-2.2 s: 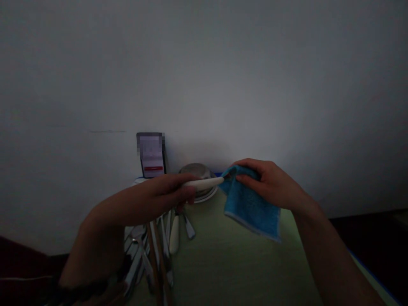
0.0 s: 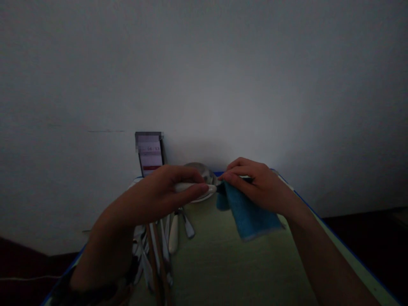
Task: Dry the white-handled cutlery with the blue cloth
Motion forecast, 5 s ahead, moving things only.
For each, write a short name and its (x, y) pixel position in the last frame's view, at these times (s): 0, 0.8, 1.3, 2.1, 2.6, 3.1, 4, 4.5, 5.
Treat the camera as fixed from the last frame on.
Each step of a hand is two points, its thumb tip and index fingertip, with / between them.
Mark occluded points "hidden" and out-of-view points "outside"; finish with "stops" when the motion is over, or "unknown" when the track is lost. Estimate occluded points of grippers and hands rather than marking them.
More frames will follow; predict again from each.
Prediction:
blue cloth: (250, 211) (235, 203) (244, 214) (252, 222) (248, 220) (249, 220) (249, 220) (249, 221) (247, 204)
left hand: (210, 189)/(205, 198) (208, 189)/(206, 197) (206, 188)/(204, 195) (212, 192)/(208, 197) (213, 192)/(208, 198) (212, 193)/(208, 197) (213, 193)/(207, 198) (214, 193)/(208, 197) (193, 200)/(202, 188)
right hand: (226, 177)/(222, 183) (225, 182)/(229, 174) (228, 188)/(215, 185) (226, 202)/(230, 202) (224, 201)/(231, 203) (224, 202)/(231, 204) (224, 202)/(230, 206) (224, 202)/(230, 205) (235, 184)/(229, 183)

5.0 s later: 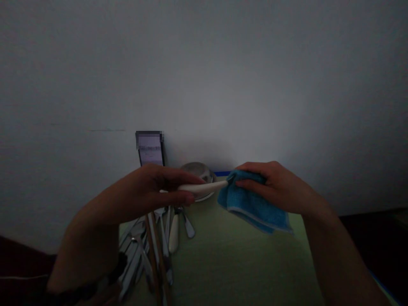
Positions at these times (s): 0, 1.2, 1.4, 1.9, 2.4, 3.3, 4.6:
white-handled utensil: (214, 186) (211, 183) (213, 170) (212, 160) (202, 147) (205, 150) (201, 143)
blue cloth: (251, 204) (248, 205) (246, 191) (242, 170) (226, 161) (228, 154) (233, 165)
left hand: (194, 199)/(204, 187) (214, 189)/(201, 197) (212, 174)/(202, 173) (213, 164)/(211, 163) (196, 147)/(191, 142) (202, 153)/(198, 150) (191, 145)/(187, 137)
right hand: (238, 183)/(232, 182) (235, 187)/(231, 186) (233, 170)/(233, 171) (245, 144)/(245, 141) (225, 143)/(228, 136) (230, 139)/(234, 135) (228, 156)/(222, 146)

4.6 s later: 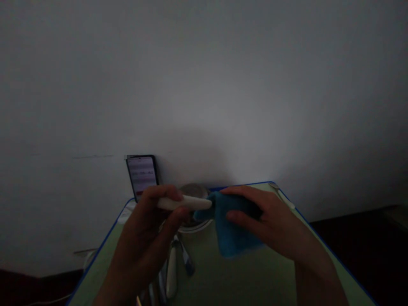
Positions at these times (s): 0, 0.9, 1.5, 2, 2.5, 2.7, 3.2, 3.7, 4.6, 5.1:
white-handled utensil: (197, 203) (197, 205) (195, 203) (201, 202) (200, 205) (201, 204) (201, 207) (203, 206) stops
blue cloth: (233, 225) (227, 229) (221, 227) (232, 212) (224, 233) (232, 227) (230, 234) (237, 236) (240, 251) (239, 244)
left hand: (186, 207)/(181, 200) (187, 208)/(176, 204) (187, 208)/(177, 201) (189, 209)/(183, 205) (189, 210)/(179, 204) (189, 210)/(181, 205) (189, 210)/(182, 206) (188, 210)/(182, 204) (189, 211)/(182, 207) (194, 213)/(195, 203)
right hand: (227, 215)/(220, 195) (220, 201)/(220, 193) (222, 214)/(210, 189) (231, 197)/(227, 187) (221, 211)/(217, 204) (223, 206)/(230, 197) (219, 218)/(214, 209) (233, 201)/(220, 198) (221, 215)/(222, 222) (220, 220)/(219, 213)

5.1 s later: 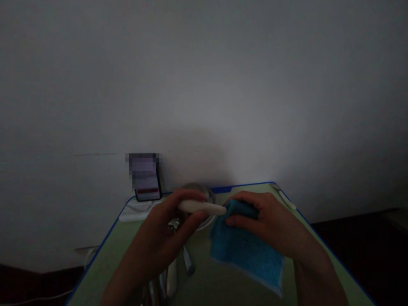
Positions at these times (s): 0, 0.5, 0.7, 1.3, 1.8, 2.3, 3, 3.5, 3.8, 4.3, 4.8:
white-handled utensil: (212, 209) (207, 227) (204, 225) (206, 223) (206, 223) (207, 228) (206, 216) (208, 222) (201, 219) (209, 217) (204, 207)
blue cloth: (246, 245) (244, 253) (244, 253) (246, 253) (247, 255) (252, 260) (246, 239) (245, 241) (249, 239) (241, 233) (233, 228)
left hand: (201, 214)/(202, 204) (215, 228)/(216, 222) (215, 230)/(216, 225) (217, 229)/(219, 215) (216, 230)/(222, 214) (213, 234)/(228, 217) (207, 225)/(206, 214) (215, 228)/(210, 224) (201, 224)/(198, 221) (210, 223)/(205, 221) (184, 214)/(192, 198)
right hand: (226, 221)/(225, 214) (222, 231)/(222, 218) (221, 233)/(223, 218) (224, 227)/(233, 232) (226, 232)/(233, 233) (228, 235)/(228, 238) (232, 220)/(229, 219) (231, 223)/(226, 222) (236, 218)/(232, 218) (231, 214)/(226, 209) (227, 209)/(223, 204)

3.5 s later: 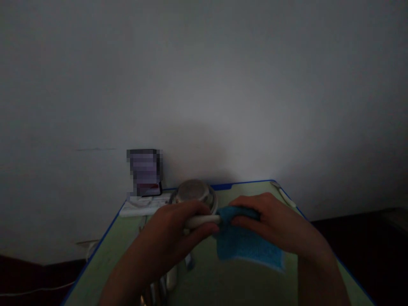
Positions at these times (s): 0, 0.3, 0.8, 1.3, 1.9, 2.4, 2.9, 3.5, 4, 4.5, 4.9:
white-handled utensil: (209, 219) (202, 216) (210, 215) (206, 205) (204, 212) (209, 212) stops
blue cloth: (247, 241) (251, 238) (242, 231) (235, 227) (230, 221) (246, 244) (245, 234) (246, 239) (245, 241) (241, 238) (243, 239)
left hand: (216, 226)/(211, 222) (202, 222)/(199, 219) (211, 222)/(206, 219) (184, 211)/(193, 195) (193, 218)/(204, 204) (195, 215)/(199, 200) (184, 215)/(186, 201) (201, 222)/(203, 209) (206, 219)/(211, 212) (207, 219)/(203, 220) (208, 220)/(203, 220)
right hand: (232, 221)/(227, 220) (238, 216)/(234, 216) (233, 212)/(228, 207) (229, 207)/(224, 202) (233, 206)/(223, 208) (231, 224)/(225, 221) (237, 213)/(235, 214) (232, 216)/(234, 218) (231, 216)/(232, 218) (228, 216)/(225, 215) (229, 217)/(227, 216)

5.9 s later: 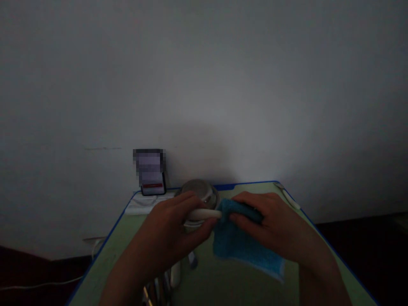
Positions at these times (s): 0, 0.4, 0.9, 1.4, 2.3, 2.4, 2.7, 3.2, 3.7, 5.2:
white-handled utensil: (210, 214) (211, 214) (214, 212) (213, 206) (213, 199) (214, 199) (212, 202) (209, 197) (214, 200) (212, 205)
blue cloth: (246, 241) (246, 240) (250, 236) (254, 234) (247, 232) (246, 234) (246, 245) (239, 225) (246, 243) (248, 242)
left hand: (212, 219)/(206, 221) (211, 221)/(205, 222) (212, 219)/(209, 214) (195, 211)/(192, 201) (201, 198)/(197, 185) (200, 197)/(198, 183) (198, 198)/(200, 184) (193, 200)/(192, 181) (197, 201)/(200, 183) (196, 206)/(195, 192)
right hand: (232, 217)/(230, 217) (233, 217)/(230, 216) (237, 215)/(232, 211) (244, 210)/(239, 206) (237, 208)/(236, 207) (236, 211)/(236, 213) (231, 216)/(235, 219) (232, 213)/(237, 213) (234, 212)/(238, 220) (233, 206)/(240, 216)

